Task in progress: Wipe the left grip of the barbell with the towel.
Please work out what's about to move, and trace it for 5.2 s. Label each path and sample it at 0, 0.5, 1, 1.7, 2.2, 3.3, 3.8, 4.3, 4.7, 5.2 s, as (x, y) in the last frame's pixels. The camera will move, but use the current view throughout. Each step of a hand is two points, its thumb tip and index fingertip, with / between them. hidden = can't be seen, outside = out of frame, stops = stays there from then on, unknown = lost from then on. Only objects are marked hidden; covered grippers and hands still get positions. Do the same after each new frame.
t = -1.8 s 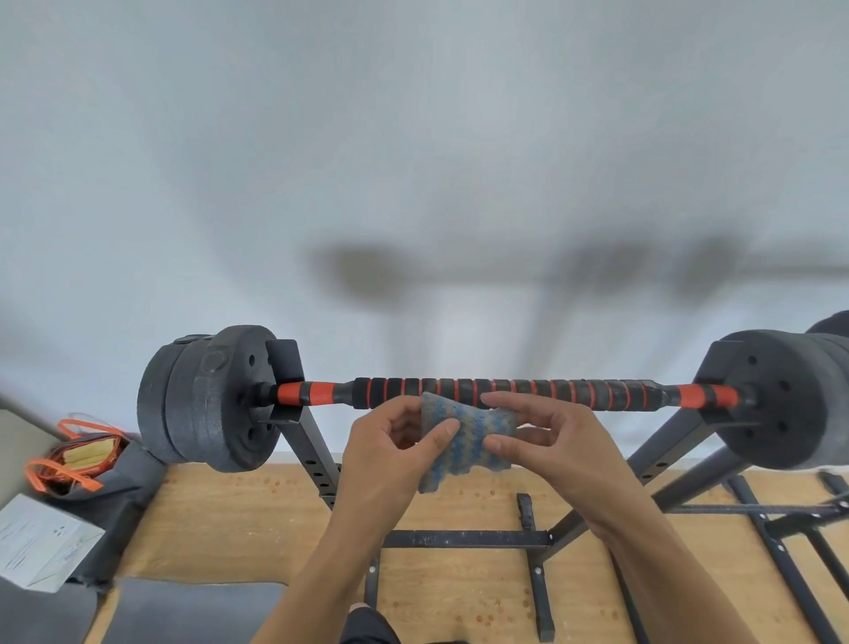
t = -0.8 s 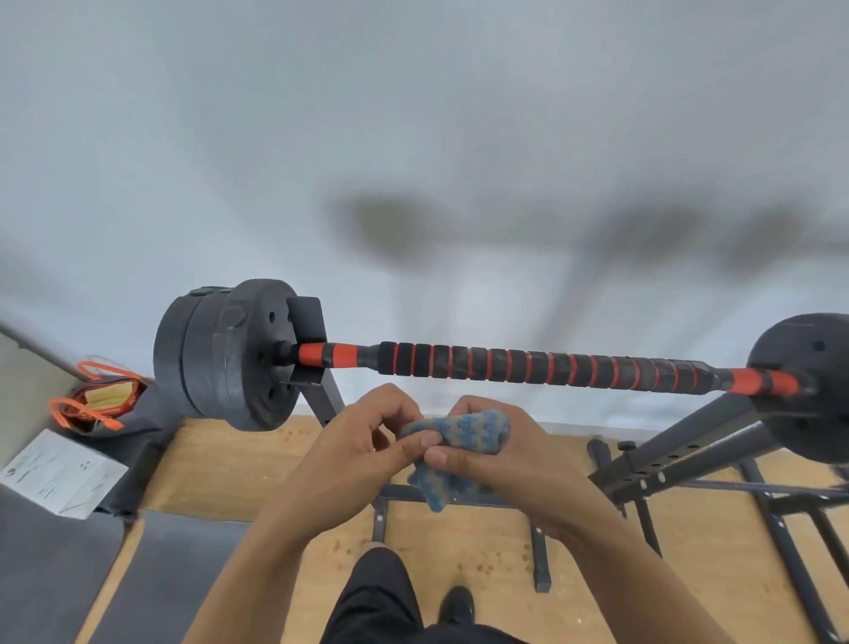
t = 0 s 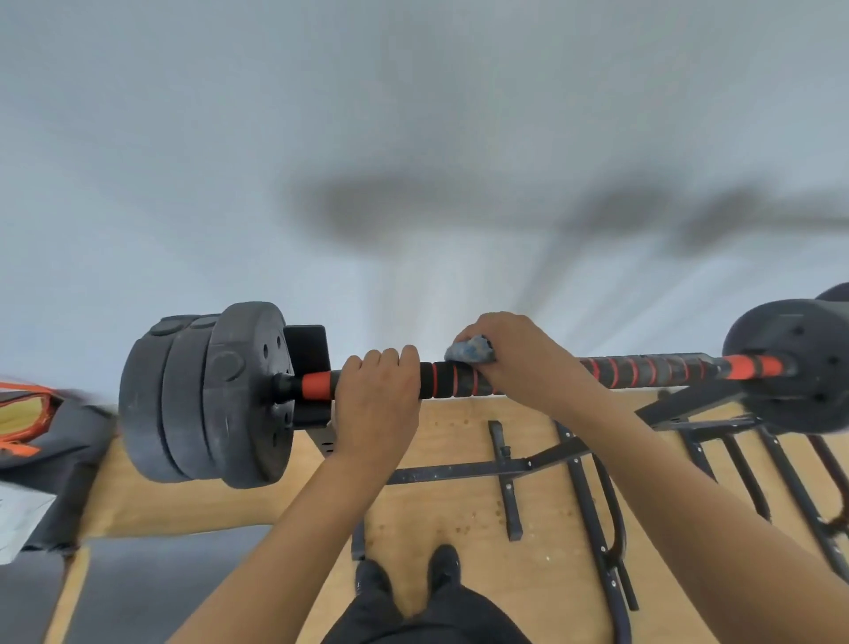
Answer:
blue-grey patterned towel: (472, 351) (470, 373) (497, 358) (468, 379) (471, 347) (462, 376) (488, 412) (465, 401) (501, 374) (478, 367)
black and red barbell with grey plates: (524, 377) (527, 380) (529, 377) (528, 373) (533, 372) (534, 365) stops
left hand: (391, 402)/(399, 391) (403, 390)/(402, 379) (434, 395)/(415, 368) (423, 417)/(405, 402) (444, 390)/(414, 380) (422, 387)/(399, 378) (432, 408)/(405, 375) (427, 399)/(407, 382) (430, 413)/(407, 397) (405, 384)/(407, 377)
right hand: (483, 362)/(474, 369) (478, 377)/(453, 358) (507, 361)/(481, 359) (484, 382)/(460, 363) (492, 364)/(495, 365) (479, 383)/(464, 384) (498, 424)/(474, 408) (483, 415)/(461, 382) (504, 381)/(480, 359) (500, 377)/(480, 387)

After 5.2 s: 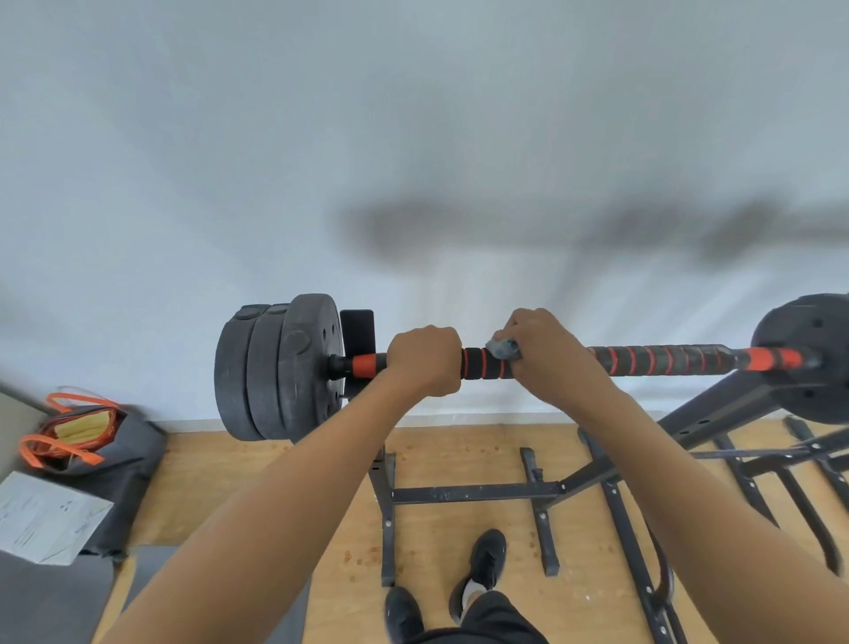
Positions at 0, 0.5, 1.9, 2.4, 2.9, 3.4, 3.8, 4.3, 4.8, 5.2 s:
blue-grey patterned towel: (504, 349) (518, 363) (505, 372) (521, 342) (528, 359) (497, 348) (499, 367) (492, 335) (498, 341) (486, 340)
left hand: (439, 370)/(441, 363) (484, 394)/(446, 373) (465, 385)/(449, 371) (469, 395)/(453, 382) (469, 396)/(453, 385) (449, 376)/(449, 376) (470, 395)/(451, 384) (434, 364)/(439, 363) (448, 373)/(441, 360) (435, 368)/(440, 367)
right hand: (524, 358)/(506, 367) (532, 368)/(505, 349) (517, 377)/(499, 357) (528, 349)/(518, 349) (541, 372)/(515, 347) (512, 361)/(490, 378) (516, 372)/(495, 379) (512, 350)/(492, 364) (515, 353)/(490, 360) (503, 354)/(487, 366)

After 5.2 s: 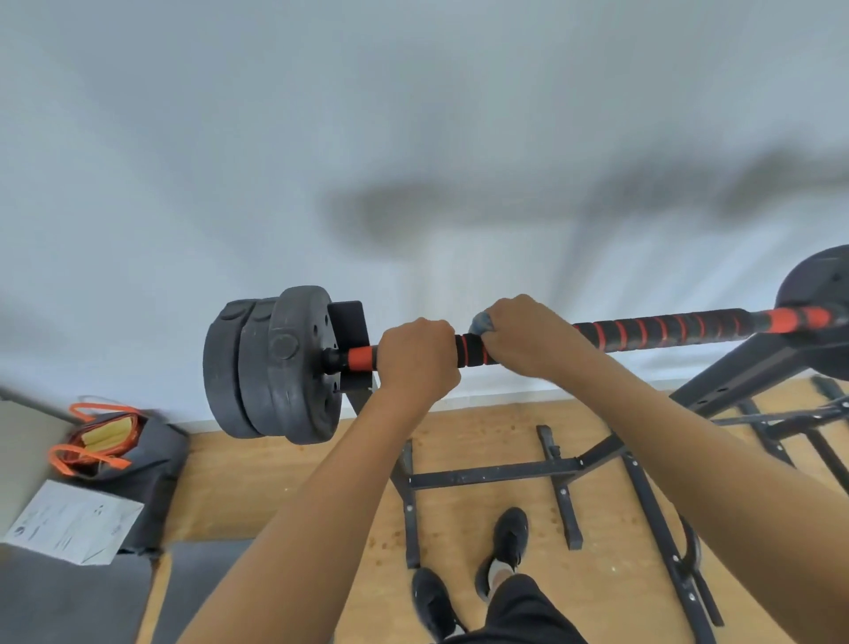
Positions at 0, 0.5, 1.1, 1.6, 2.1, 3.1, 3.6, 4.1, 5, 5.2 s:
blue-grey patterned towel: (482, 323) (489, 414) (522, 457) (583, 329) (559, 288) (528, 336) (521, 305) (524, 308) (526, 312) (529, 323)
left hand: (433, 355)/(437, 354) (433, 375)/(436, 366) (486, 352)/(483, 336) (472, 329)/(471, 333) (513, 349)/(496, 326) (487, 373)/(478, 357) (476, 346)/(464, 346) (495, 356)/(467, 339) (480, 350)/(471, 343) (477, 351)/(469, 342)
right hand: (501, 336)/(485, 350) (502, 414)/(472, 365) (533, 449)/(506, 446) (559, 323)/(560, 315) (540, 289)/(537, 288) (538, 337)/(501, 329) (522, 315)/(529, 328) (518, 315)/(524, 326) (532, 318)/(521, 332) (543, 323)/(541, 335)

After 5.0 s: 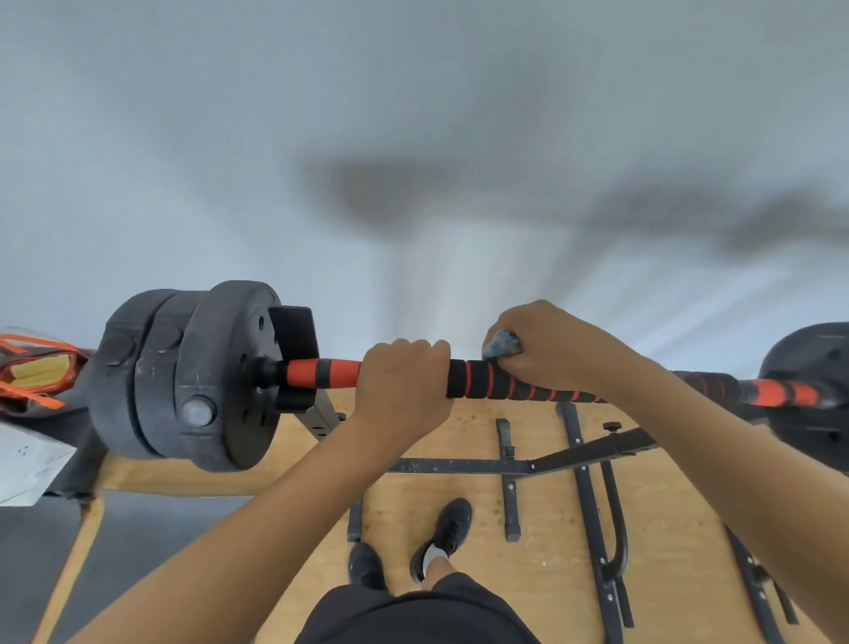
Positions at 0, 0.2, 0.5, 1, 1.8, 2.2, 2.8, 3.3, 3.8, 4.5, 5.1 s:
blue-grey patterned towel: (501, 345) (503, 359) (505, 383) (499, 379) (500, 390) (500, 391) (495, 397) (566, 341) (522, 358) (516, 337) (525, 363)
left hand: (444, 375)/(435, 369) (441, 376)/(433, 367) (442, 397)/(431, 379) (440, 370)/(437, 367) (448, 366)/(444, 377) (474, 415)/(452, 400) (481, 406)/(448, 388) (461, 397)/(447, 383) (463, 368)/(452, 375) (469, 375)/(457, 381) (508, 412)/(479, 391)
right hand: (506, 353)/(492, 367) (518, 360)/(513, 378) (518, 385)/(493, 367) (514, 378)/(498, 368) (515, 395)/(499, 379) (511, 401)/(494, 370) (516, 418)/(497, 372) (556, 348)/(561, 364) (530, 369)/(554, 374) (513, 358)/(520, 370) (519, 373)/(551, 383)

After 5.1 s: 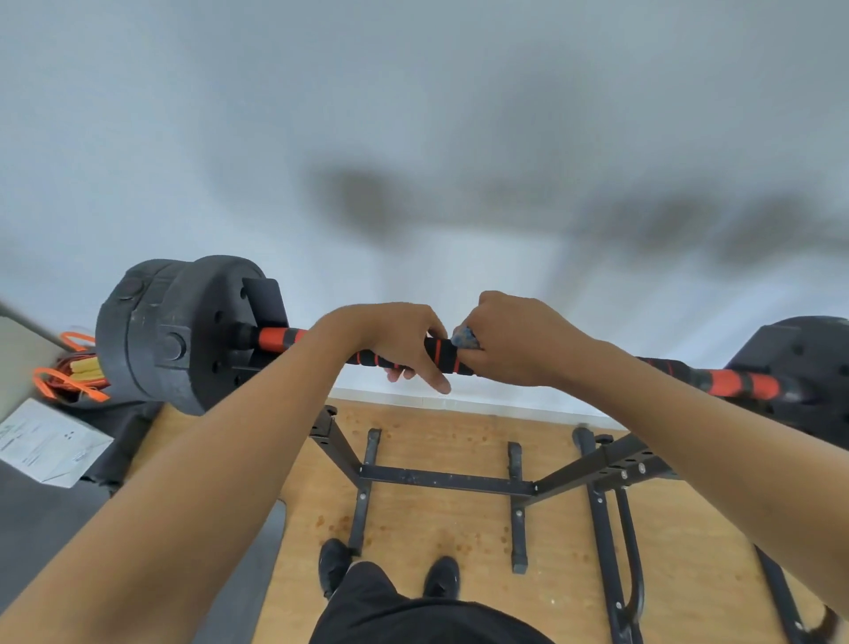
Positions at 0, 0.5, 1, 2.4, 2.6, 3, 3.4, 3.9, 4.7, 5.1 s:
blue-grey patterned towel: (464, 337) (460, 346) (468, 316) (479, 326) (488, 347) (498, 343) (485, 336) (502, 321) (494, 328) (485, 344)
left hand: (451, 385)/(429, 368) (429, 350)/(420, 357) (446, 381)/(419, 353) (433, 361)/(424, 355) (427, 355)/(424, 352) (452, 377)/(432, 346) (432, 352)/(433, 355) (436, 357)/(434, 355) (464, 377)/(440, 344) (438, 350)/(434, 354)
right hand: (459, 346)/(488, 357) (457, 342)/(484, 360) (461, 325)/(473, 340) (486, 332)/(493, 345) (494, 347)/(500, 362) (505, 347)/(496, 349) (503, 338)/(506, 350) (532, 320)/(500, 339) (513, 329)/(509, 343) (510, 347)/(499, 360)

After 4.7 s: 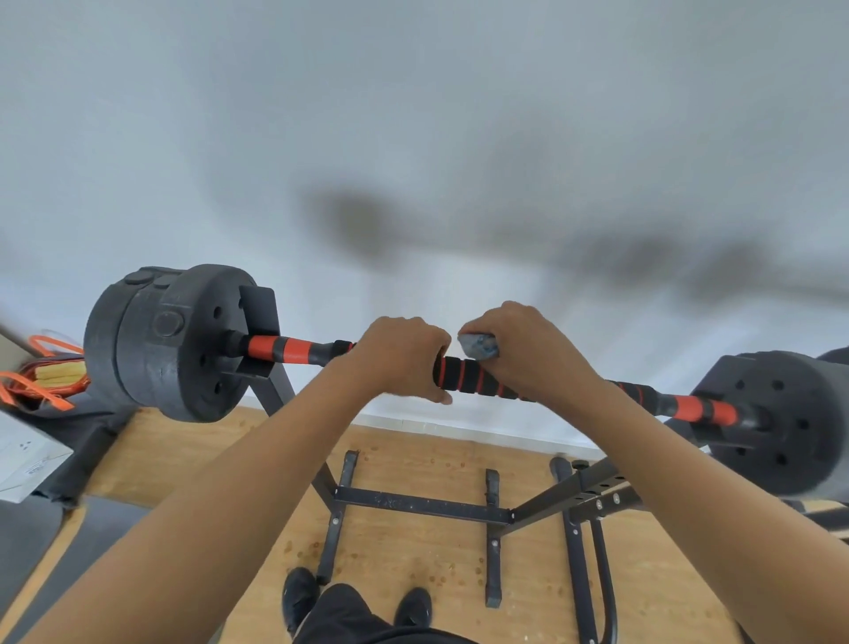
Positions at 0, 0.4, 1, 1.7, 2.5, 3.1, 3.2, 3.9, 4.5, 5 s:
blue-grey patterned towel: (479, 345) (469, 361) (467, 347) (475, 380) (460, 416) (525, 344) (510, 332) (482, 383) (485, 367) (509, 382)
left hand: (448, 393)/(426, 361) (424, 366)/(421, 370) (427, 379)/(422, 375) (451, 400)/(434, 382) (442, 406)/(427, 391) (436, 392)/(430, 383) (439, 387)/(437, 373) (439, 385)/(431, 378) (439, 390)/(431, 379) (466, 400)/(446, 379)
right hand: (497, 347)/(493, 360) (493, 365)/(483, 377) (488, 350)/(493, 363) (482, 391)/(461, 365) (487, 433)/(475, 402) (500, 349)/(502, 362) (496, 340)/(499, 354) (489, 385)/(481, 375) (495, 374)/(503, 383) (517, 390)/(493, 384)

